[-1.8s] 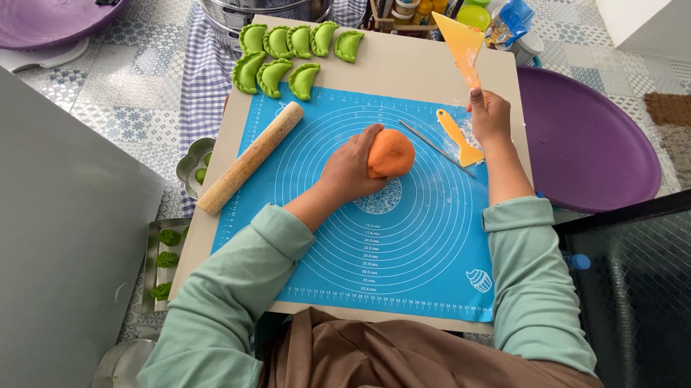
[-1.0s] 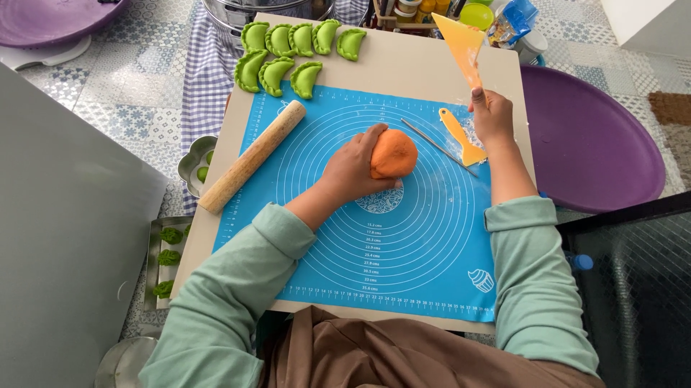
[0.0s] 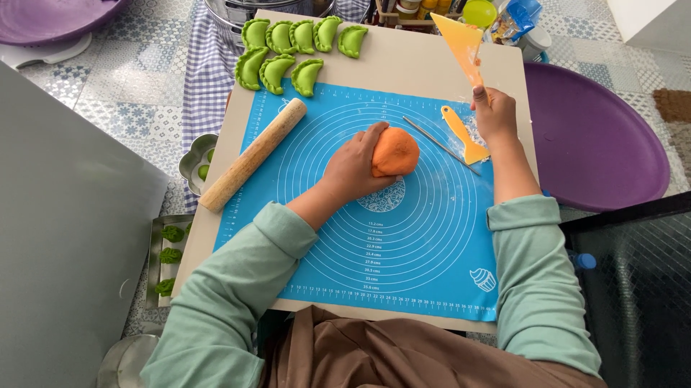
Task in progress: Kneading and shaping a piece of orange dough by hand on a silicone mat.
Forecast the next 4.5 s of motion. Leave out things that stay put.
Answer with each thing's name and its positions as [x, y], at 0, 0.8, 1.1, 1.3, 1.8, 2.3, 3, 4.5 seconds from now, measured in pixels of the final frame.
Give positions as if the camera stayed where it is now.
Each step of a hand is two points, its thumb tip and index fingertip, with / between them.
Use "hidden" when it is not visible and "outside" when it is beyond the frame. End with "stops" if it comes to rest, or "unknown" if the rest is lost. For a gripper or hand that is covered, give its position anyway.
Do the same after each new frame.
large yellow plastic scraper: [468, 58] [466, 60] [466, 60] [467, 59] [465, 59] [466, 59] [466, 59] [488, 46]
right hand: [476, 80]/[472, 110] [476, 79]/[471, 111] [475, 79]/[471, 110] [474, 80]/[471, 110] [475, 80]/[471, 111] [475, 81]/[471, 110] [475, 80]/[471, 111] [500, 68]/[489, 97]

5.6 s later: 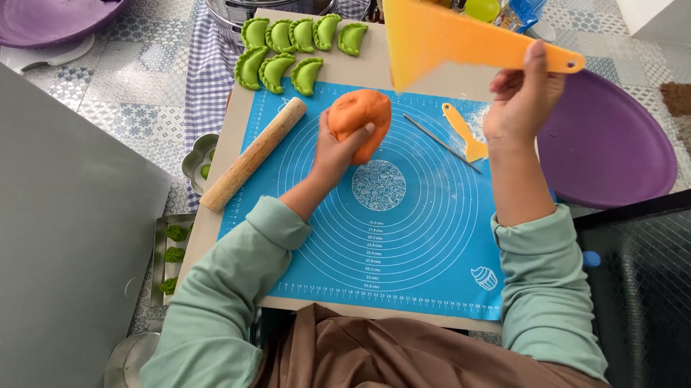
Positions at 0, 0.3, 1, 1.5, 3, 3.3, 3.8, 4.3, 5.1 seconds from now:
orange dough: [362, 121] [398, 161] [388, 165] [389, 167] [386, 180] [390, 178] [389, 170] [384, 163] [382, 158]
large yellow plastic scraper: [470, 44] [499, 91] [427, 140] [429, 151] [390, 144] [393, 138] [410, 124] [427, 134] [414, 151]
left hand: [369, 127]/[345, 103] [407, 188]/[393, 130] [399, 173]/[377, 146] [386, 170]/[385, 153] [386, 174]/[376, 167] [397, 194]/[385, 162] [386, 178]/[378, 159] [390, 177]/[389, 151] [391, 186]/[388, 155]
right hand: [538, 48]/[529, 52] [573, 58]/[566, 48] [482, 121]/[447, 137] [489, 145]/[452, 154] [400, 126]/[391, 144] [411, 114]/[397, 134] [447, 73]/[424, 107] [485, 96]/[448, 118] [437, 121]/[420, 142]

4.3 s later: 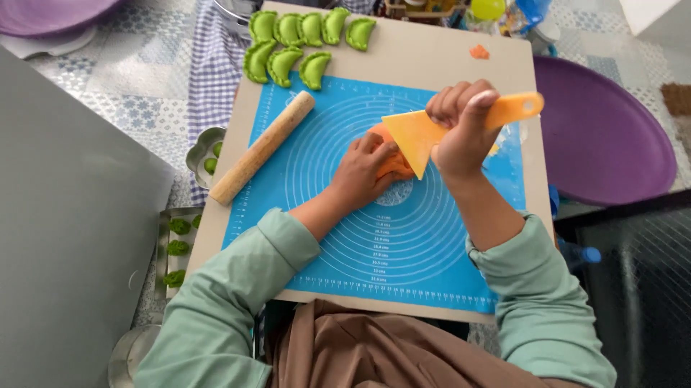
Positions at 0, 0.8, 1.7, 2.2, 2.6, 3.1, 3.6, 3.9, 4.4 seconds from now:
large yellow plastic scraper: [437, 129] [423, 146] [417, 149] [424, 151] [436, 129] [428, 139] [412, 134] [406, 138] [421, 111]
left hand: [397, 172]/[396, 147] [397, 182]/[394, 151] [384, 164]/[378, 141] [398, 177]/[391, 144] [383, 167]/[383, 149] [397, 172]/[392, 157] [393, 173]/[391, 152] [402, 184]/[390, 147] [386, 164]/[379, 143]
right hand: [497, 92]/[458, 114] [446, 117]/[428, 138] [433, 123]/[417, 145] [407, 136]/[394, 150] [445, 103]/[425, 131] [440, 118]/[418, 133] [395, 116]/[387, 136] [387, 123]/[381, 144] [417, 74]/[408, 103]

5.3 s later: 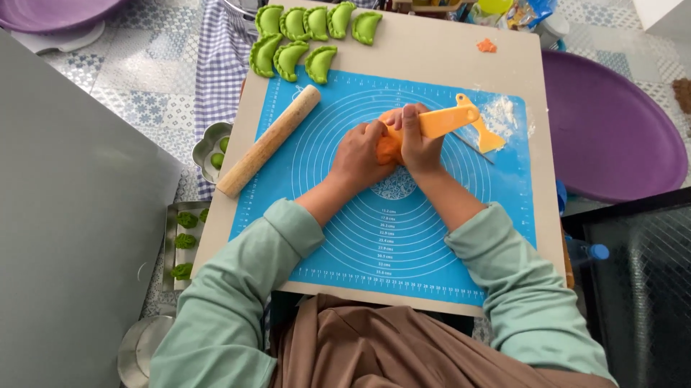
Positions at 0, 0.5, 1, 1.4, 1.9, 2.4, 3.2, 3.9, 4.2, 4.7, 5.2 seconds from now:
orange dough: [389, 147] [382, 143] [361, 128] [359, 129] [389, 155] [382, 146] [378, 145] [391, 164] [387, 156] stops
large yellow plastic scraper: [425, 125] [419, 128] [434, 111] [436, 114] [425, 120] stops
left hand: [395, 163]/[386, 135] [394, 157]/[381, 130] [373, 127]/[360, 116] [365, 123]/[354, 97] [414, 180]/[396, 135] [395, 163]/[383, 131] [400, 158]/[375, 105] [408, 183]/[387, 143] [400, 165]/[388, 143] [392, 161]/[398, 131] [392, 159]/[389, 152]
right hand: [411, 106]/[401, 128] [405, 108]/[396, 129] [436, 78]/[422, 107] [437, 82]/[423, 108] [406, 104]/[400, 126] [416, 93]/[405, 116] stops

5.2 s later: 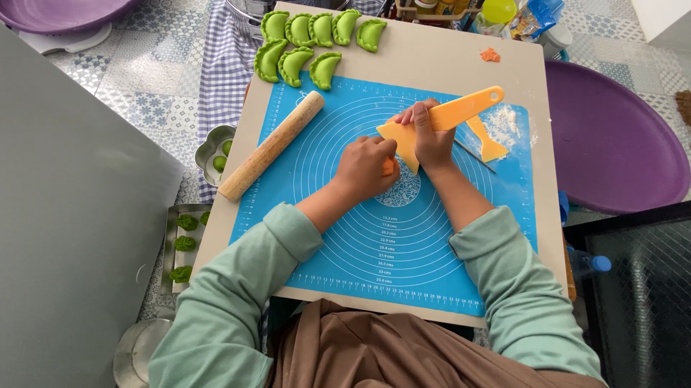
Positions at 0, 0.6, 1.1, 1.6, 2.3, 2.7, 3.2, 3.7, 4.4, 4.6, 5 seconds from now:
orange dough: [388, 166] [385, 164] [394, 168] [392, 177] [383, 185] [393, 184] [392, 182] [387, 182] [390, 176] [388, 179] [373, 159]
left hand: [394, 167]/[392, 160] [386, 154]/[402, 140] [397, 173]/[401, 143] [399, 177]/[396, 169] [379, 159]/[374, 170] [418, 204]/[409, 154] [398, 165]/[394, 164] [382, 162]/[397, 162] [400, 181]/[401, 170] [393, 168]/[397, 163] [355, 136]/[376, 120]

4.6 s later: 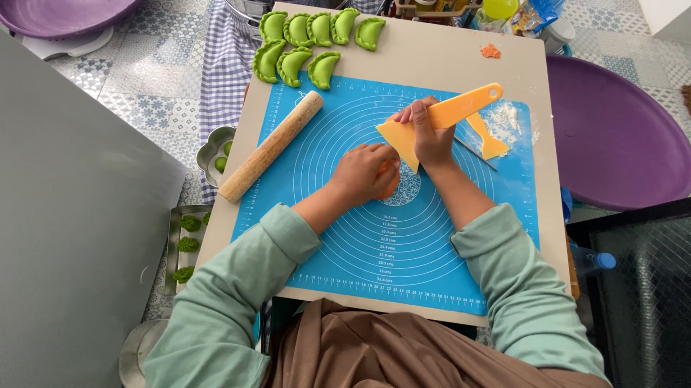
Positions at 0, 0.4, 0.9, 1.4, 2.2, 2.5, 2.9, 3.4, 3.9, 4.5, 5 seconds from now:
orange dough: [389, 178] [373, 157] [394, 177] [392, 175] [395, 175] [393, 171] [391, 176] [395, 180] [393, 174] [387, 174] [395, 181]
left hand: [393, 166]/[397, 161] [355, 134]/[375, 118] [417, 191]/[407, 166] [398, 170]/[402, 164] [412, 193]/[403, 162] [404, 174]/[402, 164] [395, 164]/[411, 145] [404, 193]/[406, 165] [405, 174]/[404, 166] [389, 159]/[401, 158] [413, 188]/[410, 173]

